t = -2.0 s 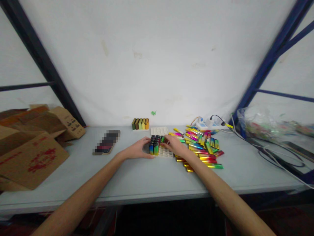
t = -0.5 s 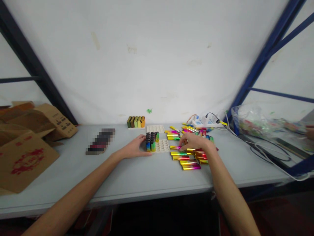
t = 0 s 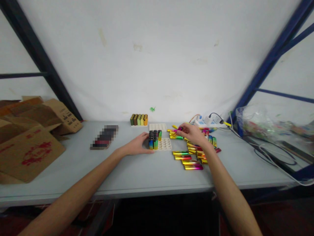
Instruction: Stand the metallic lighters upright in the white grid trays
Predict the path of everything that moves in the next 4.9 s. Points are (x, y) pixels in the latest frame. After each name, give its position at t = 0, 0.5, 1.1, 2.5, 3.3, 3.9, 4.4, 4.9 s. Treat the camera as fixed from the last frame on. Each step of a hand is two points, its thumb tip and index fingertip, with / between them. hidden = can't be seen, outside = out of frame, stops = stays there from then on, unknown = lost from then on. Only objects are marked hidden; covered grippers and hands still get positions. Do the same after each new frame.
magenta and gold lighter: (177, 132) (172, 133) (174, 134) (162, 137) stops
magenta and gold lighter: hidden hidden hidden hidden (189, 131) (187, 131) (186, 124) (180, 127)
right hand: (177, 132)/(179, 131) (170, 130)/(170, 131) (171, 126)/(175, 136) (161, 136)/(160, 135) (185, 128)/(185, 129) (184, 133)/(187, 133) (181, 126)/(185, 126) unknown

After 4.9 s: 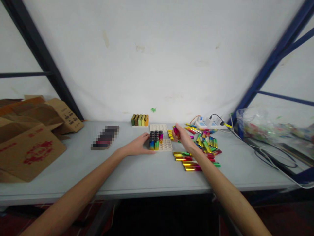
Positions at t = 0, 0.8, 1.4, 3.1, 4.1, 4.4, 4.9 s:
magenta and gold lighter: (181, 128) (171, 134) (162, 139) stops
blue and gold lighter: hidden hidden hidden hidden (189, 126) (191, 125) (189, 110)

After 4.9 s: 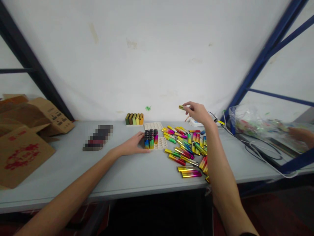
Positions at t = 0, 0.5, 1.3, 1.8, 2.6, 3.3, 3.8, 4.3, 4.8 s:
blue and gold lighter: (183, 108) (187, 101) (168, 125) (172, 125) (162, 131) (158, 140) stops
right hand: (182, 107)/(182, 108) (186, 99)/(186, 101) (163, 124)/(164, 129) (165, 123)/(172, 130) (157, 132)/(164, 137) (156, 144)/(161, 145) (160, 120)/(166, 128) (193, 135)/(192, 139) (211, 175)/(205, 169)

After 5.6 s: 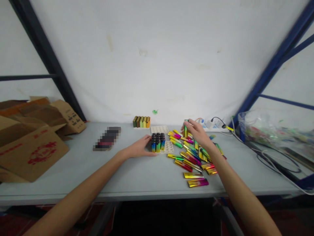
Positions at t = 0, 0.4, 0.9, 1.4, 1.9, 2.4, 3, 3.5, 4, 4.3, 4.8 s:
green and gold lighter: (186, 130) (180, 131) (180, 136) (174, 136) (165, 147) (162, 147) (158, 150) stops
magenta and gold lighter: (198, 183) (198, 183) (198, 183) (198, 183) (198, 183) (198, 183) (198, 183) (199, 180) (186, 133) (176, 136) (174, 135)
right hand: (185, 123)/(187, 130) (181, 123)/(179, 133) (177, 131)/(180, 139) (172, 133)/(170, 136) (165, 143)/(170, 147) (166, 145)/(171, 149) (177, 149)/(179, 150) (197, 183)/(194, 182) (180, 134)/(181, 136) (172, 134)/(173, 140) (171, 133)/(172, 140)

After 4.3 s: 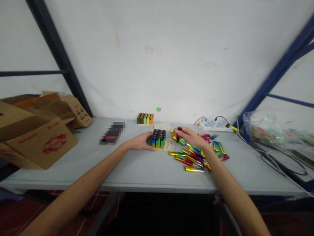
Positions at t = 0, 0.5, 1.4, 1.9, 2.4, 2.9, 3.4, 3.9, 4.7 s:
magenta and gold lighter: (179, 133) (177, 132) (177, 130) (172, 136) (169, 136) stops
green and gold lighter: (177, 154) (177, 154) (177, 154) (177, 154) (177, 154) (177, 154) (176, 152) (181, 134) (182, 134)
right hand: (175, 131)/(175, 137) (173, 130)/(174, 137) (173, 130)/(175, 136) (170, 135)/(172, 139) (169, 136)/(172, 140) (174, 145)/(176, 144) (175, 153)/(177, 151) (177, 133)/(181, 137) (176, 130)/(183, 140)

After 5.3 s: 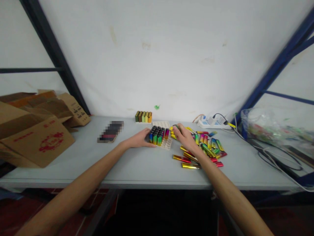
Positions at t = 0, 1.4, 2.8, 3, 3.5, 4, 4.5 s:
green and gold lighter: (177, 129) (167, 135) stops
red and gold lighter: (182, 159) (182, 159) (179, 132) stops
right hand: (173, 128)/(175, 134) (176, 156)/(178, 151) (173, 130)/(174, 137) (171, 131)/(171, 135) (170, 133)/(172, 139) (171, 130)/(177, 137) (172, 128)/(174, 133)

